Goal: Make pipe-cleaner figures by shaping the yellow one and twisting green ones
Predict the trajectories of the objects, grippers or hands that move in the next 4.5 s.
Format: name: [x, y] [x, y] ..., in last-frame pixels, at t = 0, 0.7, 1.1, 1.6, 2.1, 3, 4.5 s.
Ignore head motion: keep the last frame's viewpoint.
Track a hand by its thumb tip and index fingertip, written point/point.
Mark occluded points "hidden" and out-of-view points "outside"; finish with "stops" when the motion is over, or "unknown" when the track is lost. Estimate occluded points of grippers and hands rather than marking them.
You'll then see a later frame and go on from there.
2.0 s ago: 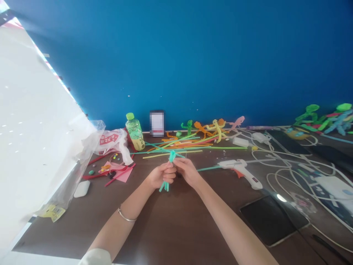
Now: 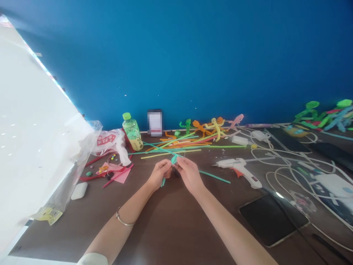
teal-green pipe-cleaner figure: [173, 163] [173, 164] [171, 159] [174, 162] [174, 163] [155, 147] [174, 161]
left hand: [171, 162]/[171, 167] [172, 163]/[172, 169] [168, 160]/[169, 165] [170, 166]/[173, 165] [171, 167]/[173, 167] [157, 153]/[157, 152] [170, 166]/[173, 166]
right hand: [178, 157]/[176, 161] [178, 158]/[177, 163] [184, 156]/[182, 159] [179, 158]/[177, 165] [179, 158]/[178, 163] [179, 165]/[176, 165] [179, 158]/[179, 166]

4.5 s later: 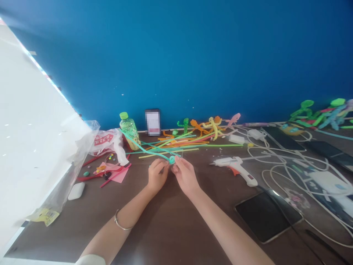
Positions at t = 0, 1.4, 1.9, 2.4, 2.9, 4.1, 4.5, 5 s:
left hand: [168, 165]/[170, 166] [169, 165]/[171, 165] [168, 164]/[171, 162] [168, 165]/[173, 159] [171, 165]/[174, 165] [169, 165]/[170, 171] [169, 164]/[171, 170] [164, 162]/[163, 168]
right hand: [176, 157]/[176, 165] [180, 155]/[179, 163] [177, 158]/[175, 163] [177, 157]/[178, 166] [187, 153]/[182, 158] [174, 161]/[174, 156] [174, 161]/[174, 159] [172, 164]/[168, 163]

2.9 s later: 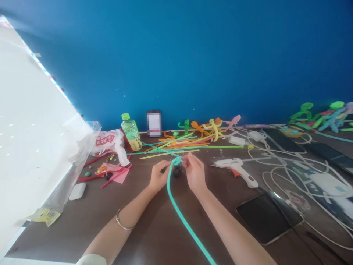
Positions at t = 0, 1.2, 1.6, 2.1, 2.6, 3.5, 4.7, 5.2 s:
teal-green pipe-cleaner figure: [175, 163] [171, 163] [171, 163] [167, 162] [173, 172] [170, 155] [165, 161] [167, 166]
left hand: [172, 165]/[175, 166] [170, 166]/[171, 171] [170, 165]/[172, 171] [166, 163]/[164, 169] [169, 170]/[168, 180] [166, 156]/[168, 161] [165, 163]/[160, 168] [168, 171]/[160, 175]
right hand: [188, 153]/[183, 158] [175, 162]/[175, 157] [175, 162]/[175, 159] [173, 165]/[169, 164] [174, 167]/[172, 168] [176, 165]/[170, 159] [178, 163]/[172, 161] [172, 165]/[169, 166]

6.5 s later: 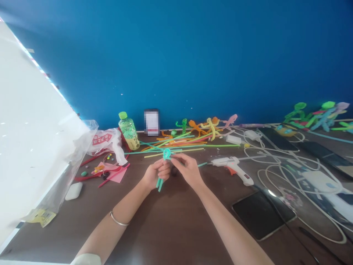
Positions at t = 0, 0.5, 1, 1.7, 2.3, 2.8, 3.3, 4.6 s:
left hand: [165, 161]/[163, 164] [166, 168]/[160, 172] [171, 166]/[167, 158] [164, 157]/[165, 163] [164, 164]/[165, 164] [166, 167]/[162, 170] [169, 162]/[171, 163] [166, 163]/[168, 162]
right hand: [173, 160]/[170, 157] [171, 164]/[170, 165] [173, 159]/[173, 161] [172, 160]/[170, 161] [171, 162]/[170, 160] [170, 164]/[167, 160] [173, 160]/[172, 162] [174, 161]/[172, 159]

